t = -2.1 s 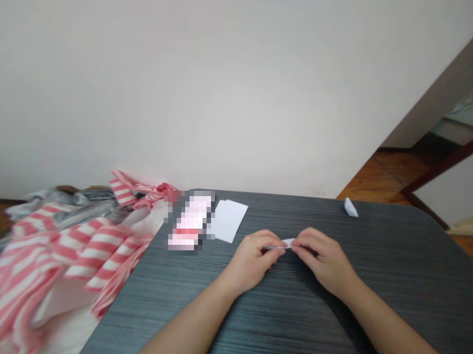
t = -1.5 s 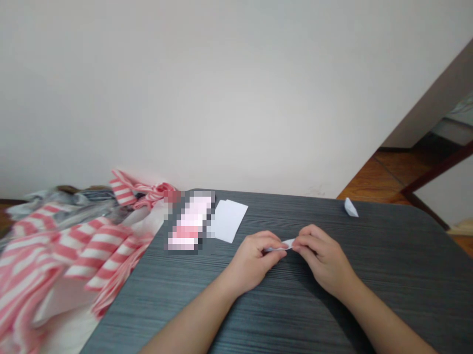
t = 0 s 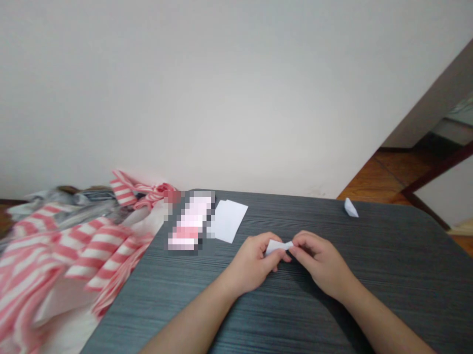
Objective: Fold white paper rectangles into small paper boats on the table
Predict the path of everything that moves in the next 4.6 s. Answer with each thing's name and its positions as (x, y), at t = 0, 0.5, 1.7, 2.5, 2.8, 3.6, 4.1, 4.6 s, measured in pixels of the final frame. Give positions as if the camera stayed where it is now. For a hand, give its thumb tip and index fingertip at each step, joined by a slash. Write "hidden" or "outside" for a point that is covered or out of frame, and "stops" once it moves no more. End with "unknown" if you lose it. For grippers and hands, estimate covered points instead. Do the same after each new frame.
right hand: (292, 249)/(294, 259) (290, 252)/(293, 265) (292, 249)/(294, 261) (291, 252)/(286, 259) (292, 252)/(286, 259) (293, 253)/(288, 268) stops

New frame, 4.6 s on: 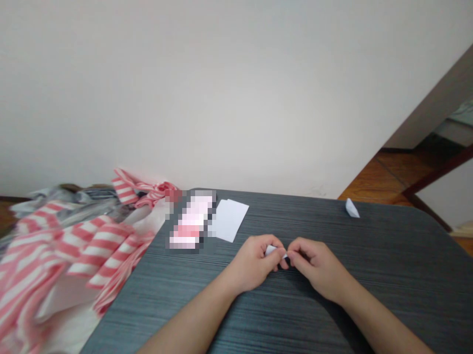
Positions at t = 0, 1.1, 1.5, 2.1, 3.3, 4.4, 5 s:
white folded paper piece: (274, 250) (278, 247) (276, 249) (276, 249) (289, 259) (284, 243) (283, 245)
left hand: (285, 251)/(285, 260) (285, 249)/(285, 255) (284, 252)/(286, 260) (284, 251)/(286, 259) (286, 257)/(295, 250) (285, 251)/(287, 244) (284, 248)/(287, 250)
right hand: (289, 254)/(289, 266) (293, 250)/(295, 263) (290, 252)/(291, 265) (289, 253)/(291, 266) (292, 246)/(297, 262) (296, 246)/(293, 238) (297, 250)/(293, 249)

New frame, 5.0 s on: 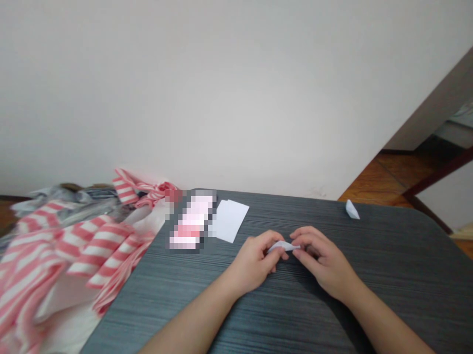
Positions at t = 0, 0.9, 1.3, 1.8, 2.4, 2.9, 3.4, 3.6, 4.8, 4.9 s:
right hand: (297, 251)/(293, 250) (295, 251)/(297, 258) (294, 252)/(294, 258) (298, 247)/(295, 254) (298, 249)/(291, 248) (297, 251)/(286, 247) (295, 250)/(292, 254) (296, 248)/(293, 255) (290, 251)/(292, 262) (291, 251)/(292, 262)

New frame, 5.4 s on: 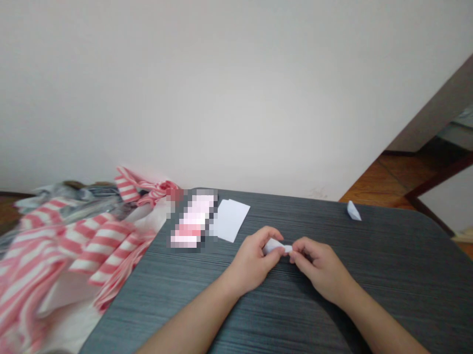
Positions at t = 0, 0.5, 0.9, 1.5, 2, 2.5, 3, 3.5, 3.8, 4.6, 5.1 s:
left hand: (282, 250)/(282, 243) (285, 253)/(288, 256) (285, 253)/(288, 258) (285, 251)/(289, 262) (285, 253)/(289, 263) (284, 253)/(287, 259) (285, 253)/(287, 260) (287, 251)/(286, 259) (285, 251)/(286, 257) (286, 253)/(287, 262) (286, 253)/(287, 261)
right hand: (292, 253)/(294, 263) (291, 256)/(292, 265) (290, 256)/(288, 263) (291, 254)/(291, 263) (292, 254)/(292, 265) (292, 254)/(287, 259) (293, 254)/(288, 264) (293, 257)/(286, 270) (299, 247)/(291, 252) (290, 257)/(291, 270) (289, 258)/(288, 271)

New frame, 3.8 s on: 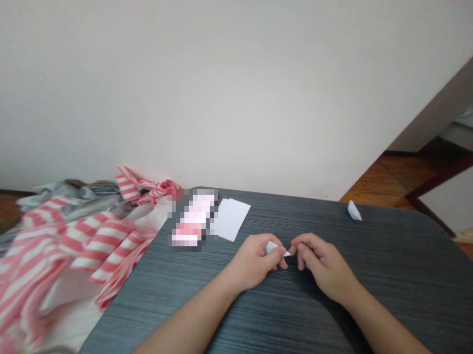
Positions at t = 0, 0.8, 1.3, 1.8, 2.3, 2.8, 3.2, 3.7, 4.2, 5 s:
white folded paper piece: (275, 248) (275, 249) (275, 249) (275, 249) (286, 246) (288, 241) (289, 243) (291, 238) stops
left hand: (285, 250)/(286, 256) (287, 252)/(287, 261) (286, 252)/(287, 260) (285, 250)/(286, 260) (281, 238)/(287, 250) (284, 241)/(286, 256) (284, 239)/(289, 256) (280, 236)/(280, 245) (282, 240)/(282, 255) (282, 239)/(279, 253)
right hand: (299, 246)/(291, 251) (290, 256)/(291, 269) (289, 257)/(289, 270) (291, 255)/(292, 269) (298, 250)/(301, 262) (301, 245)/(305, 260) (301, 248)/(306, 263) (305, 242)/(310, 259) stops

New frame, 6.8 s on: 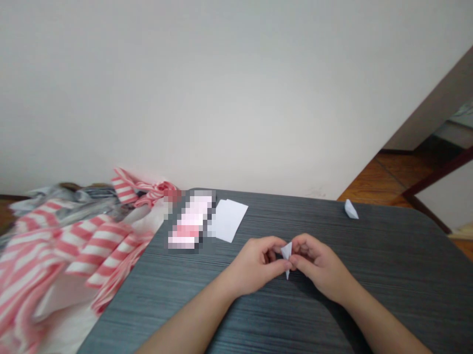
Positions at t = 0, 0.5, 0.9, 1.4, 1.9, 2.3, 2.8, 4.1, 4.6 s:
white folded paper piece: (287, 256) (287, 251) (289, 252) (287, 247) (285, 246) (284, 246) (283, 248) (285, 257) (287, 257)
left hand: (292, 265)/(292, 259) (290, 259)/(290, 249) (287, 257)/(292, 246) (283, 249)/(284, 235) (285, 253)/(284, 234) (287, 255)/(286, 260) (284, 258)/(284, 266) (289, 263)/(282, 273) (288, 264)/(282, 274)
right hand: (290, 258)/(290, 254) (290, 257)/(283, 244) (296, 249)/(284, 245) (297, 253)/(283, 250) (289, 254)/(287, 257) (290, 255)/(291, 266) (293, 252)/(293, 263) (291, 251)/(293, 263) (292, 246)/(294, 258)

